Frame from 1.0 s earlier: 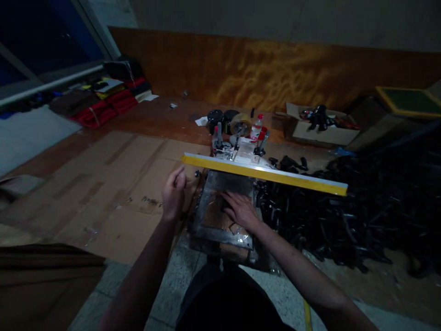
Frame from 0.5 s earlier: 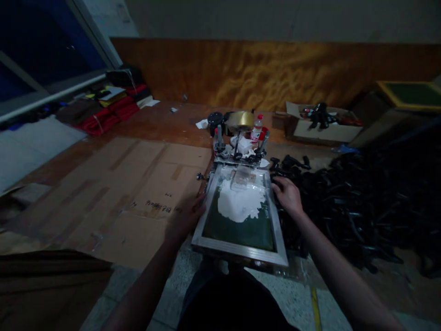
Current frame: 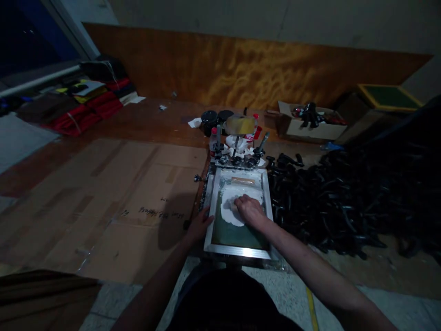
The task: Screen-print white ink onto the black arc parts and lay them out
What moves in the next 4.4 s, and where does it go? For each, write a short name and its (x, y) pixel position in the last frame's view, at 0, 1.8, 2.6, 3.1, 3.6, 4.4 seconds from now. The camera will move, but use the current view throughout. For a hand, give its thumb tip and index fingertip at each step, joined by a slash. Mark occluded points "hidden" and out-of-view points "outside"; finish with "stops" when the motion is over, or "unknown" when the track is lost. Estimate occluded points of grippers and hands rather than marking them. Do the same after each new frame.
aluminium screen frame with green mesh: (239, 212) (239, 212) (255, 196) (263, 180) (251, 204) (240, 212)
wooden-handled squeegee: (238, 203) (247, 160) (247, 160) (247, 160) (247, 160) (240, 218)
black arc part: hidden (175, 203) (173, 214) stops
left hand: (213, 216)/(211, 207) (183, 211)/(180, 214) (204, 176)/(215, 183) (204, 164)/(217, 169) (207, 188)/(215, 190) (212, 212)/(212, 203)
right hand: (241, 207)/(238, 207) (281, 200)/(276, 200) unknown

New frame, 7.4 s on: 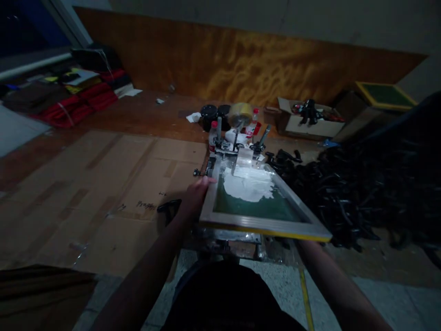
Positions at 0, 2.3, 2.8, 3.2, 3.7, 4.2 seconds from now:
aluminium screen frame with green mesh: (251, 197) (266, 165) (266, 165) (252, 198) (241, 206) (241, 206)
wooden-handled squeegee: (244, 162) (244, 162) (244, 162) (244, 162) (237, 195) (237, 213)
black arc part: hidden (267, 189) (244, 197) hidden hidden hidden
right hand: (268, 189)/(263, 191) (261, 198)/(256, 196) (253, 201)/(246, 193) unknown

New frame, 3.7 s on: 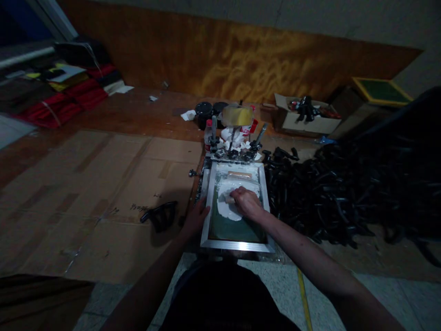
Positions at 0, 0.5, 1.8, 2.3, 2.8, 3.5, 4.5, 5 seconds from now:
aluminium screen frame with green mesh: (237, 207) (237, 207) (237, 207) (237, 207) (243, 207) (238, 207) (266, 170) (270, 165)
wooden-handled squeegee: (234, 197) (233, 216) (240, 145) (240, 145) (240, 145) (233, 203) (241, 145) (241, 145)
black arc part: hidden hidden (271, 196) (235, 204) hidden hidden (231, 204) (189, 212)
right hand: (236, 202)/(233, 201) (235, 217)/(229, 213) (269, 202)/(265, 199) (244, 206)/(235, 200) (273, 186)/(267, 180) (239, 211)/(234, 209) (241, 202)/(244, 200) (258, 204)/(255, 197)

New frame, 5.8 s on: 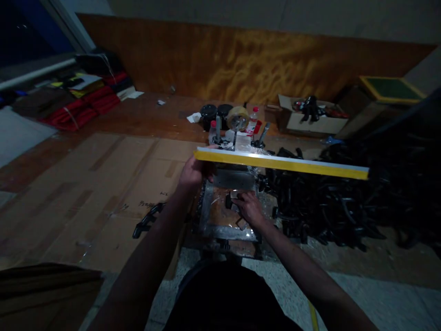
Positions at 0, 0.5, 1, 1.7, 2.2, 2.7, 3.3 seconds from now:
aluminium screen frame with green mesh: (269, 161) (240, 206) (240, 205) (250, 197) (269, 158) stops
wooden-handled squeegee: (243, 141) (243, 141) (238, 206) (241, 143) stops
black arc part: (177, 206) (177, 206) (177, 206) (177, 206) (177, 206) (164, 209) (163, 202)
black arc part: (169, 209) (169, 209) (169, 209) (169, 209) (169, 209) (156, 214) (155, 205)
black arc part: (162, 211) (162, 211) (162, 211) (162, 211) (162, 211) (146, 221) (146, 207)
black arc part: (154, 212) (154, 212) (154, 212) (154, 212) (154, 212) (129, 231) (124, 208)
black arc part: (143, 226) (143, 226) (143, 226) (143, 226) (143, 226) (127, 244) (121, 214)
black arc part: (232, 200) hidden hidden hidden (234, 200) (162, 204) (163, 198)
left hand: (203, 148)/(212, 151) (213, 210)/(208, 199) (213, 211)/(210, 200) (200, 181)/(212, 187) (217, 186)/(222, 188) (148, 240)/(152, 238) unknown
right hand: (236, 204)/(230, 201) (254, 176)/(256, 160) (243, 210)/(239, 211) (270, 157)/(269, 153) (241, 202)/(240, 199) (175, 218)/(175, 216) (170, 219)/(169, 213)

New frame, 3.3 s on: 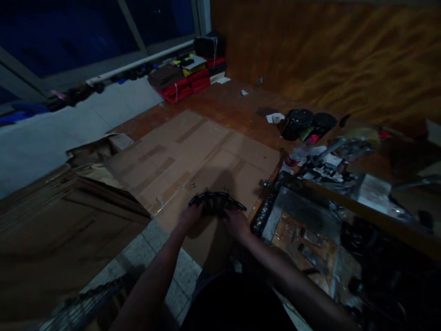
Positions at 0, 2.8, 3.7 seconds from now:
aluminium screen frame with green mesh: (379, 213) (379, 213) (346, 270)
black arc part: (227, 202) (242, 137) (242, 137)
black arc part: (219, 201) (237, 136) (237, 136)
black arc part: (212, 200) (231, 135) (231, 135)
black arc part: (205, 200) (226, 134) (226, 134)
black arc part: (196, 200) (221, 133) (221, 133)
black arc part: (236, 205) (263, 214) (263, 214)
right hand: (225, 219)/(224, 211) (377, 306)/(362, 295) unknown

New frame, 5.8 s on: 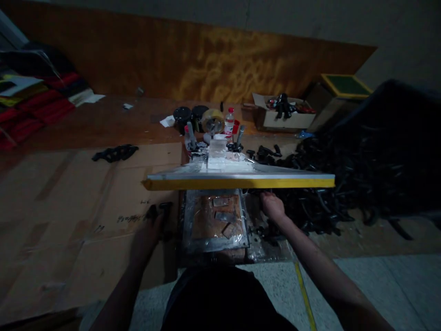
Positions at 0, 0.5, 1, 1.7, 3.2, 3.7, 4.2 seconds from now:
aluminium screen frame with green mesh: (233, 175) (233, 175) (227, 210) (236, 174) (236, 174) (236, 174) (221, 215)
wooden-handled squeegee: (218, 150) (218, 150) (218, 150) (221, 210) (218, 151) stops
black arc part: (263, 194) (235, 200) hidden hidden (139, 223) stops
black arc part: hidden hidden hidden hidden (262, 193) (228, 200) hidden
left hand: (167, 218)/(168, 218) (166, 201)/(165, 207) (183, 205)/(192, 200) (195, 218)/(194, 208) (159, 224)/(159, 225) unknown
right hand: (262, 204)/(258, 204) (247, 210)/(238, 201) (255, 187)/(251, 187) (227, 217)/(223, 216) (256, 196)/(256, 193) (238, 207)/(235, 198) unknown

